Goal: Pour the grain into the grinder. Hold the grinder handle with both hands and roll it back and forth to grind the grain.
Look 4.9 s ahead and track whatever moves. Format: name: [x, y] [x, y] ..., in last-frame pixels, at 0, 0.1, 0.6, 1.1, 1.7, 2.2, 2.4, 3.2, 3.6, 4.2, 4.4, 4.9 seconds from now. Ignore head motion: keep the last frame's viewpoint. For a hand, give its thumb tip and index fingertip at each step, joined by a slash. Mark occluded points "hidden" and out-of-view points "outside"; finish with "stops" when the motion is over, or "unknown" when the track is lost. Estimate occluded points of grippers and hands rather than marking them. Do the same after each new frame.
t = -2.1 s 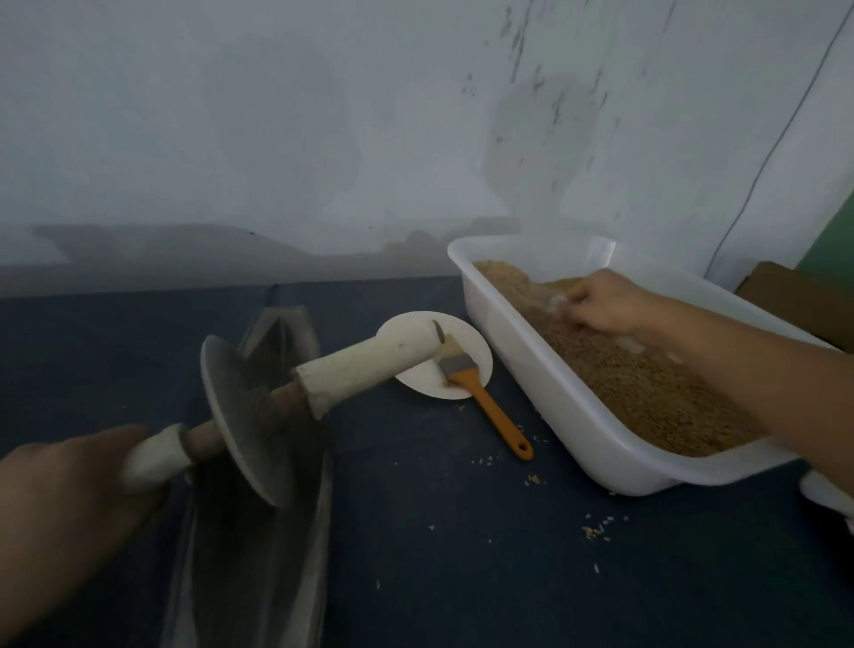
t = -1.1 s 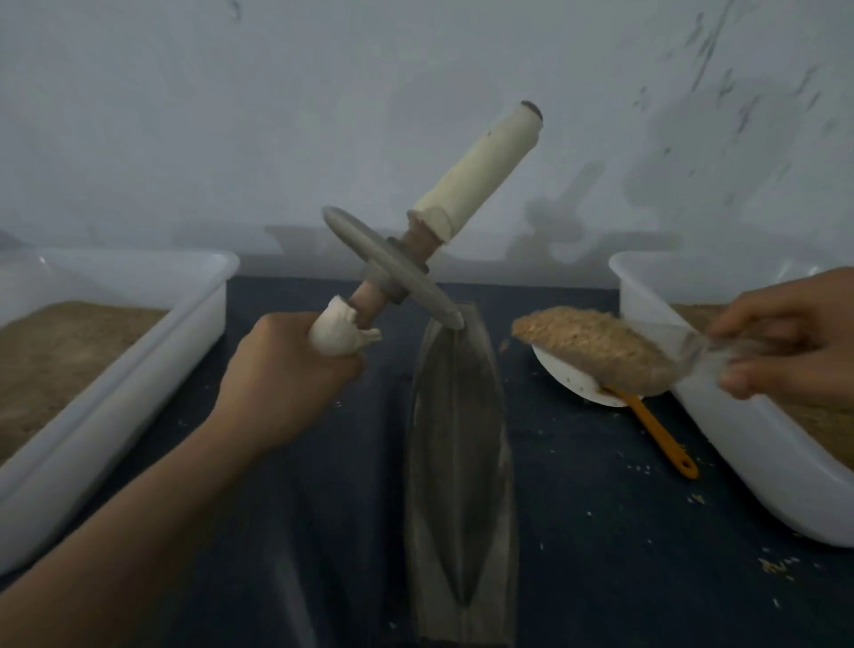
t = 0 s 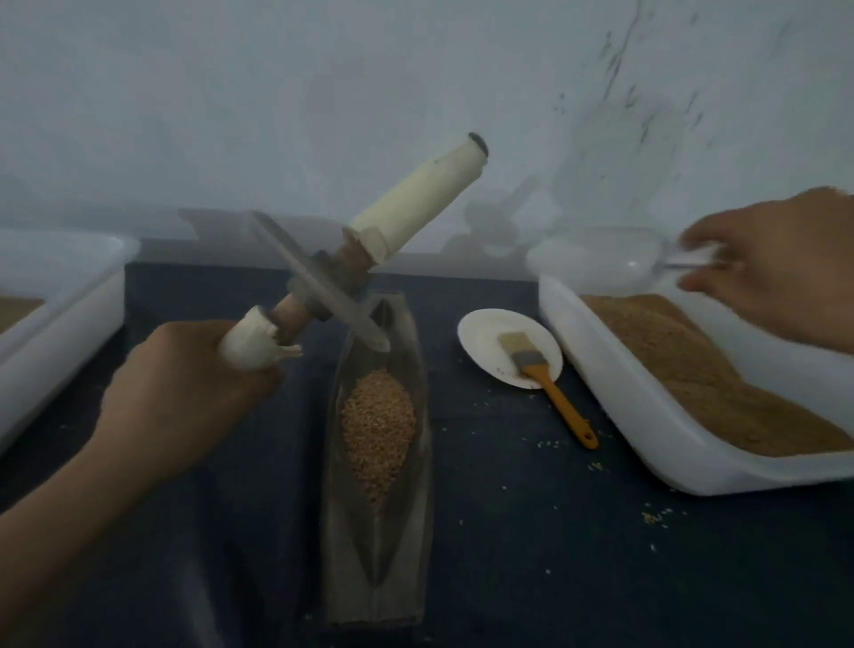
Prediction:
metal grinding wheel with white handles: [324, 282] [324, 293] [326, 321] hidden hidden [302, 296] [310, 297] hidden hidden [385, 399] [388, 426] [392, 364]
clear plastic scoop: [617, 259] [712, 278] [668, 336] hidden hidden [445, 357] [476, 339] [633, 363] [696, 373] stops
left hand: [287, 367]/[269, 360] [283, 374]/[269, 361] [288, 394]/[272, 379] unknown
right hand: [675, 285]/[681, 252] [770, 298]/[788, 273] [695, 343]/[724, 340] unknown

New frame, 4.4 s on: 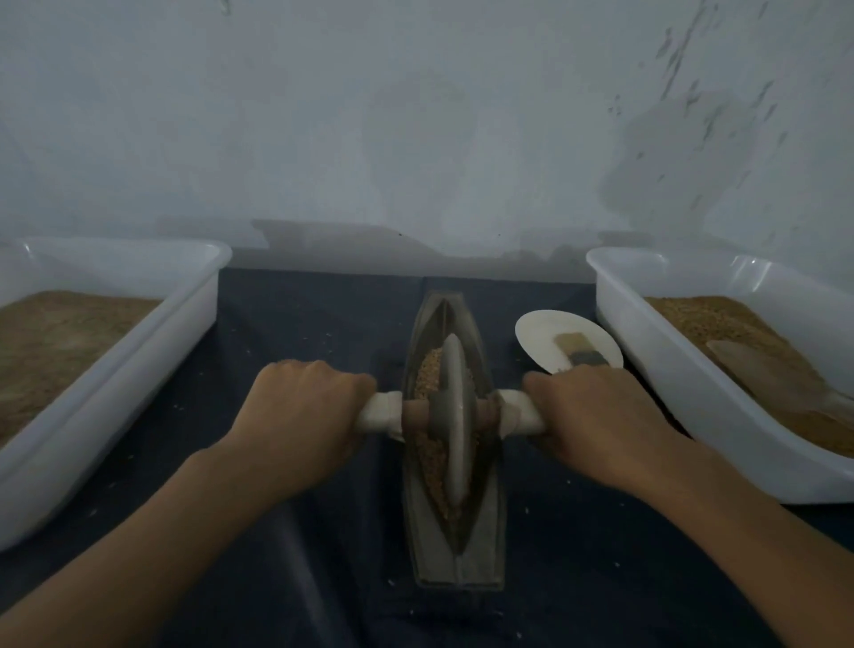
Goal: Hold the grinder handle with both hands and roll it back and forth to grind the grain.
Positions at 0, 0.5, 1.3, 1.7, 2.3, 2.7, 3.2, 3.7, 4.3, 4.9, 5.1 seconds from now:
metal grinding wheel with white handles: [455, 417] [455, 360] [453, 391] [449, 373] [447, 392] [453, 408] [447, 347] [447, 385] [450, 398] [451, 414] [444, 359]
left hand: [358, 431]/[347, 419] [380, 356]/[372, 349] [373, 394]/[380, 370] [385, 369]/[380, 361] [369, 399]/[366, 387] [363, 416]/[357, 396] [376, 348]/[368, 341] [349, 404]/[349, 386] [358, 404]/[350, 386] [341, 440]/[338, 406] [372, 360]/[357, 352]
right hand: [522, 427]/[534, 407] [512, 373]/[521, 358] [519, 414]/[506, 377] [510, 384]/[506, 366] [553, 421]/[545, 391] [553, 442]/[550, 405] [529, 354]/[528, 337] [547, 405]/[541, 379] [553, 436]/[545, 403] [549, 436]/[545, 412] [528, 368]/[521, 346]

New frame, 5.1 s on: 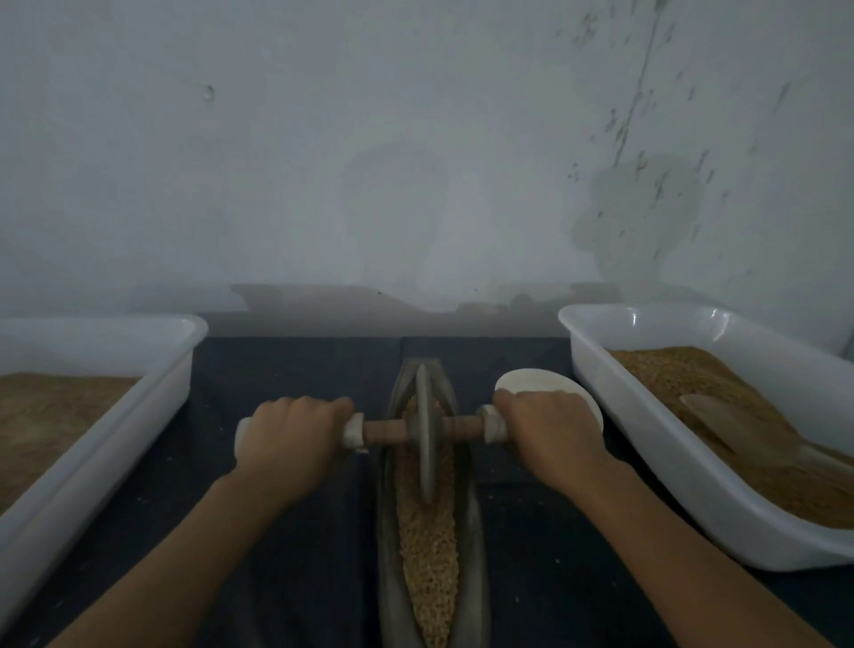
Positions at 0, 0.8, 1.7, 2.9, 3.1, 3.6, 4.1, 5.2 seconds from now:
metal grinding wheel with white handles: [424, 430] [428, 439] [436, 499] [433, 475] [437, 498] [431, 489] [427, 432] [430, 493]
left hand: [351, 436]/[335, 429] [348, 439]/[333, 432] [306, 530]/[300, 508] [332, 472]/[315, 472] [344, 500]/[326, 490] [345, 491]/[334, 484] [359, 434]/[352, 432] [342, 506]/[327, 493]
right hand: [509, 435]/[500, 413] [511, 445]/[508, 428] [551, 532]/[546, 496] [526, 485]/[532, 465] [555, 532]/[551, 497] [539, 513]/[537, 488] [506, 433]/[504, 415] [536, 511]/[531, 488]

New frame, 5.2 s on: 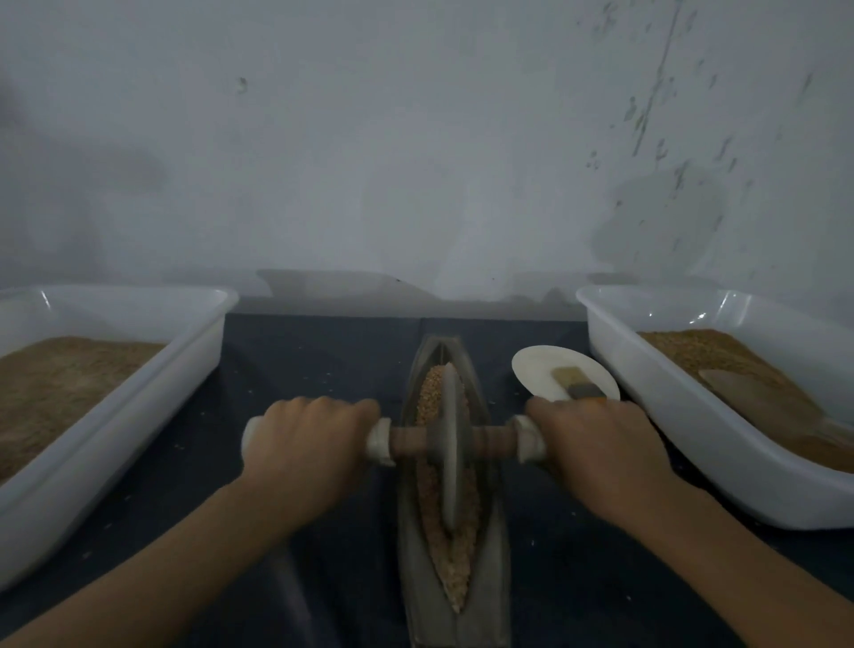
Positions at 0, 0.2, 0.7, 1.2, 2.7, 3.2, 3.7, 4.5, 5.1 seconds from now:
metal grinding wheel with white handles: [450, 444] [438, 398] [445, 418] [453, 464] [453, 444] [457, 457] [447, 398] [452, 429] [441, 399]
left hand: [365, 454]/[353, 438] [374, 400]/[359, 400] [360, 435]/[351, 423] [358, 462]/[345, 451] [341, 467]/[343, 444] [344, 469]/[340, 453] [370, 393]/[357, 390] [364, 416]/[351, 413] [370, 398]/[355, 395]
right hand: [553, 467]/[548, 441] [529, 399]/[519, 376] [533, 426]/[529, 406] [573, 512]/[564, 470] [559, 483]/[555, 454] [574, 496]/[563, 464] [528, 403]/[524, 382] [544, 453]/[544, 429] [528, 397]/[524, 381]

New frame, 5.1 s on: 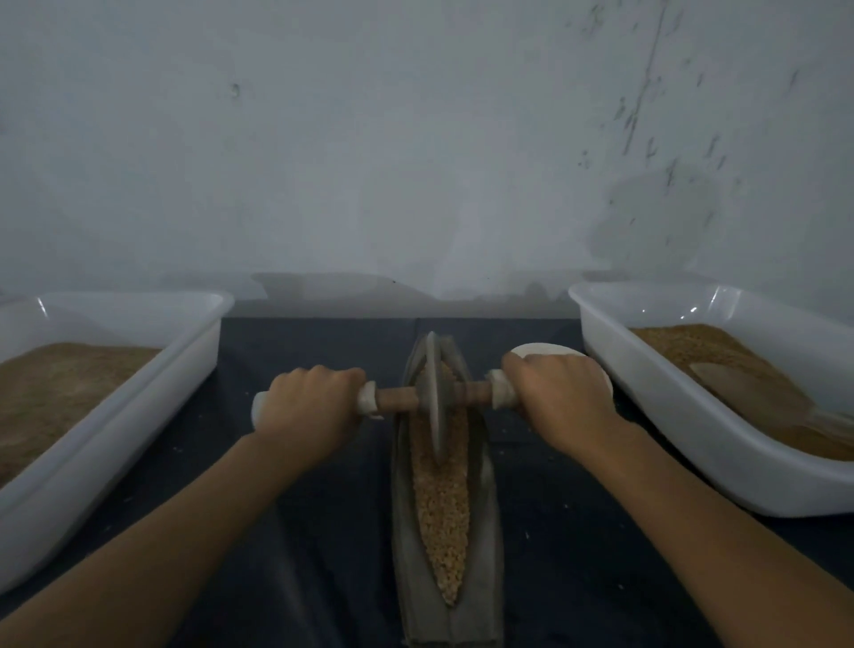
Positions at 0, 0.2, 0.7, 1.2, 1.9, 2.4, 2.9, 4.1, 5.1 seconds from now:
metal grinding wheel with white handles: [435, 397] [452, 464] [439, 401] [438, 415] [442, 417] [440, 462] [453, 451] [441, 401] [450, 471]
left hand: [365, 397]/[350, 395] [335, 487]/[329, 462] [364, 396]/[348, 394] [356, 420]/[339, 413] [356, 418]/[338, 412] [362, 478]/[350, 460] [356, 454]/[356, 439] [372, 399]/[361, 392] [356, 468]/[338, 449]
right hand: [520, 394]/[516, 377] [568, 502]/[559, 464] [520, 405]/[518, 384] [530, 425]/[528, 401] [531, 428]/[533, 407] [548, 482]/[537, 457] [549, 497]/[543, 461] [511, 406]/[514, 387] [575, 511]/[557, 474]

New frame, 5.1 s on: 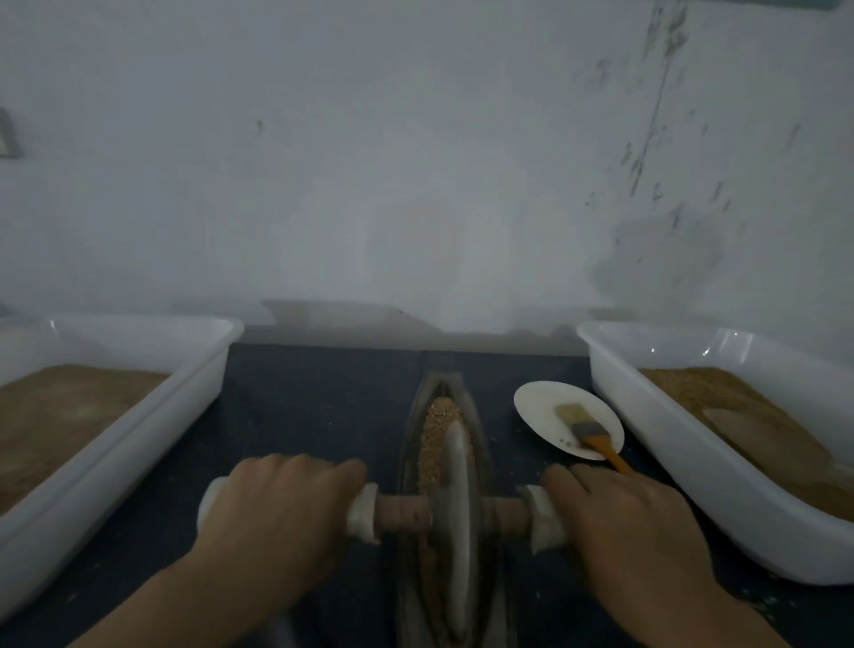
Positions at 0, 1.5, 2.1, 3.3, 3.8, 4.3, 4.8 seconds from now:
metal grinding wheel with white handles: [458, 518] [443, 454] [459, 507] [466, 523] [440, 445] [445, 447] [459, 512]
left hand: [359, 511]/[342, 491] [363, 467]/[346, 461] [338, 525]/[325, 500] [329, 519]/[326, 508] [367, 448]/[349, 449] [370, 442]/[350, 444] [317, 529]/[314, 507]
right hand: [588, 568]/[570, 527] [536, 455]/[527, 431] [563, 534]/[559, 508] [575, 569]/[571, 535] [532, 444]/[530, 428] [525, 449]/[531, 433] [566, 554]/[573, 524]

